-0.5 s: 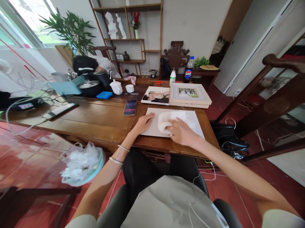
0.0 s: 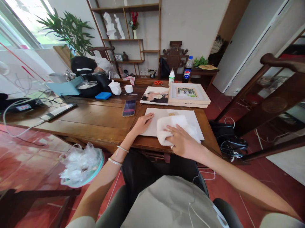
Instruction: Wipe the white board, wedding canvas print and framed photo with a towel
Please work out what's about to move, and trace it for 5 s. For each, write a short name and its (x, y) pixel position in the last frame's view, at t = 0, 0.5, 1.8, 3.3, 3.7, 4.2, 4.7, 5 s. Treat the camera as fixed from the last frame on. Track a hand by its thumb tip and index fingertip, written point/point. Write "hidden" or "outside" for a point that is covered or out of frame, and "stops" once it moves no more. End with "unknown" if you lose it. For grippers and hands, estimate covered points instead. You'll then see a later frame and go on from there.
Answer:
white towel: (176, 129) (163, 113) (190, 115) (199, 135) (190, 114) (195, 132) (179, 116) (179, 130)
right hand: (174, 145)/(166, 142) (154, 111)/(154, 111) (185, 121)/(183, 120) (194, 142)/(197, 144) (181, 115)/(187, 117) (188, 133)/(194, 137) (175, 124)/(170, 124) (181, 144)/(175, 146)

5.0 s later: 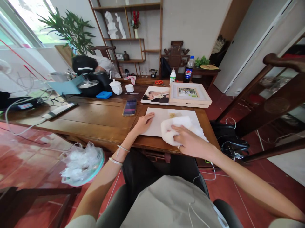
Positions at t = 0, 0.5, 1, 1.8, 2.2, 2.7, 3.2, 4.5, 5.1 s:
white towel: (180, 130) (179, 117) (175, 118) (175, 116) (165, 134) (162, 111) (187, 112) (197, 135) (193, 119)
right hand: (181, 144)/(176, 146) (174, 126)/(171, 127) (169, 124)/(166, 123) (171, 125)/(168, 125) (152, 148)/(150, 144) (153, 113)/(152, 111) (179, 114)/(179, 113) (201, 148)/(197, 149) (189, 125)/(189, 126)

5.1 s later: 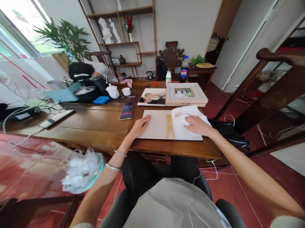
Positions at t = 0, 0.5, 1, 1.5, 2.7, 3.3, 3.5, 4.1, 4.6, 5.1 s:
white towel: (190, 118) (189, 120) (180, 126) (177, 113) (164, 134) (157, 113) (174, 114) (191, 129) (189, 125) (188, 116)
right hand: (186, 125)/(186, 126) (184, 122)/(184, 122) (179, 138)/(173, 138) (171, 120)/(165, 117) (154, 148)/(149, 145) (149, 112)/(148, 111) (165, 110)/(164, 111) (189, 133)/(188, 132) (185, 133)/(186, 135) (177, 118)/(181, 119)

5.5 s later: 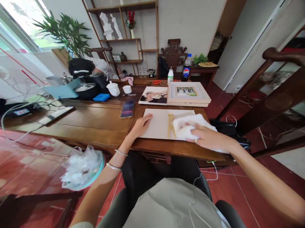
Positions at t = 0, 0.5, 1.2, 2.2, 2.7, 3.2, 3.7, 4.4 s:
white towel: (194, 130) (186, 116) (179, 125) (174, 115) (168, 130) (167, 131) (172, 114) (162, 114)
right hand: (191, 139)/(192, 141) (174, 112)/(176, 113) (175, 134)/(169, 133) (165, 120)/(163, 120) (160, 142)/(156, 139) (158, 144)/(156, 141) (166, 122)/(164, 121) (154, 111)/(155, 110)

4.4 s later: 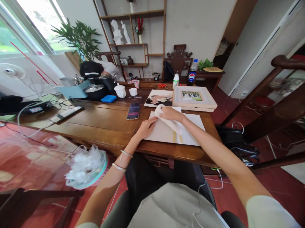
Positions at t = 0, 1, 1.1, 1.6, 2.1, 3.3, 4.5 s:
white towel: (168, 117) (205, 141) (202, 137) (199, 126) (199, 127) (192, 118) (185, 138)
right hand: (160, 114)/(161, 113) (202, 153)/(204, 153) (198, 144)/(200, 144) (193, 132)/(194, 132) (192, 131)/(195, 131) (182, 121)/(185, 122) (181, 154)/(177, 154)

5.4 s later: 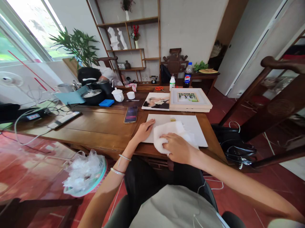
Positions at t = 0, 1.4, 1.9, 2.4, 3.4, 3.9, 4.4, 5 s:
white towel: (173, 137) (161, 117) (190, 120) (199, 140) (198, 134) (194, 124) (190, 130) (183, 138)
right hand: (168, 152)/(163, 149) (149, 115)/(151, 114) (181, 120)/(185, 122) (193, 148)/(199, 147) (194, 142)/(198, 139) (187, 129)/(191, 129) (179, 129)/(184, 130) (180, 152)/(181, 155)

